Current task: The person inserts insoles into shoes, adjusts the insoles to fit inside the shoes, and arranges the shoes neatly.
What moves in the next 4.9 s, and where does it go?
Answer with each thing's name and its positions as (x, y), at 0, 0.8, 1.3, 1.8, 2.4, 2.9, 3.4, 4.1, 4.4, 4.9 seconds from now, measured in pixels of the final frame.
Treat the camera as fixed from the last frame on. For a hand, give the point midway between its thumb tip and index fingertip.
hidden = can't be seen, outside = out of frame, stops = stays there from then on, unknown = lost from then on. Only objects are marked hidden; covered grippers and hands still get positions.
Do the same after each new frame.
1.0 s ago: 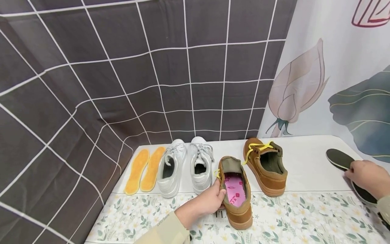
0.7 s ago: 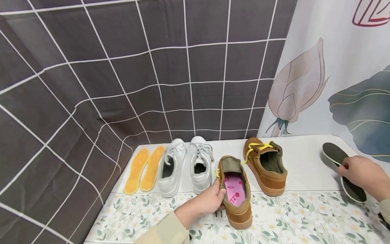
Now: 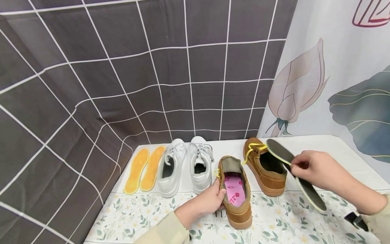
dark green insole: (296, 174) (257, 204) (252, 203) (239, 198) (237, 201) (236, 199) (235, 199) (235, 201) (236, 202) (233, 198)
right hand: (297, 169) (260, 199) (256, 199) (244, 193) (236, 187) (231, 184) (231, 182) (235, 190) stops

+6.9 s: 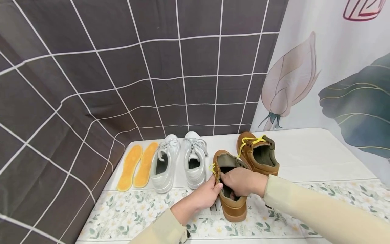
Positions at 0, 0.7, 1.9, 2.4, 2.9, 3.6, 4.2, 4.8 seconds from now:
dark green insole: (227, 189) (228, 190) (229, 180) (236, 171) (249, 158) (281, 140) (304, 139) (290, 152)
brown shoe with yellow laces: (230, 186) (230, 186) (229, 182) (235, 174) (248, 161) (276, 142) (300, 142) (287, 156)
left hand: (223, 177) (222, 179) (222, 181) (228, 175) (239, 163) (245, 164) (239, 176) (235, 179)
right hand: (230, 187) (227, 186) (237, 213) (248, 204) (260, 191) (293, 172) (312, 165) (295, 175)

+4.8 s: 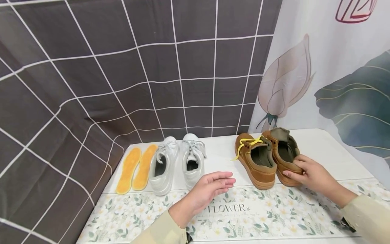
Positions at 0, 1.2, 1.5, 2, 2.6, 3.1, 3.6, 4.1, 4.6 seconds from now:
left hand: (233, 180) (220, 176) (215, 178) (202, 174) (186, 168) (184, 172) (182, 168) (187, 166) (188, 165)
right hand: (292, 176) (282, 163) (267, 164) (243, 167) (221, 167) (208, 171) (195, 175) (193, 179) (191, 180)

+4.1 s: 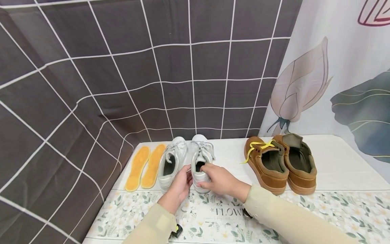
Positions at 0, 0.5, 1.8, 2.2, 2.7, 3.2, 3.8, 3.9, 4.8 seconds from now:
white sneaker: (202, 163) (202, 164) (209, 186) stops
left hand: (196, 167) (197, 166) (205, 190) stops
right hand: (201, 181) (200, 181) (208, 214) (211, 206) (211, 182) (211, 174) (212, 178) (213, 177) (217, 178)

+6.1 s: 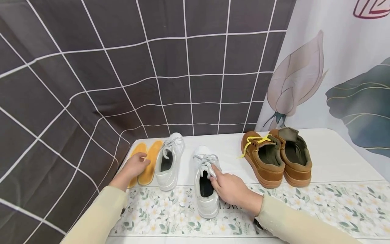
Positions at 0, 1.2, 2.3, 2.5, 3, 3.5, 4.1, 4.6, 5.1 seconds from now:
orange insole: (151, 162) (150, 162) (148, 161) (142, 160) (145, 164) (170, 186) (190, 198) (194, 200) (191, 208)
left hand: (149, 159) (153, 164) (151, 164) (145, 162) (145, 166) (172, 186) (202, 193) (209, 193) (210, 196)

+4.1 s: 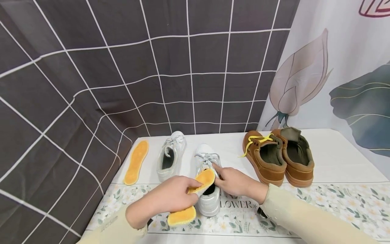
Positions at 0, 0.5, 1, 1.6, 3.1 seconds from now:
orange insole: (190, 195) (195, 198) (192, 206) (190, 203) (201, 194)
left hand: (202, 191) (209, 191) (210, 195) (211, 188) (209, 188)

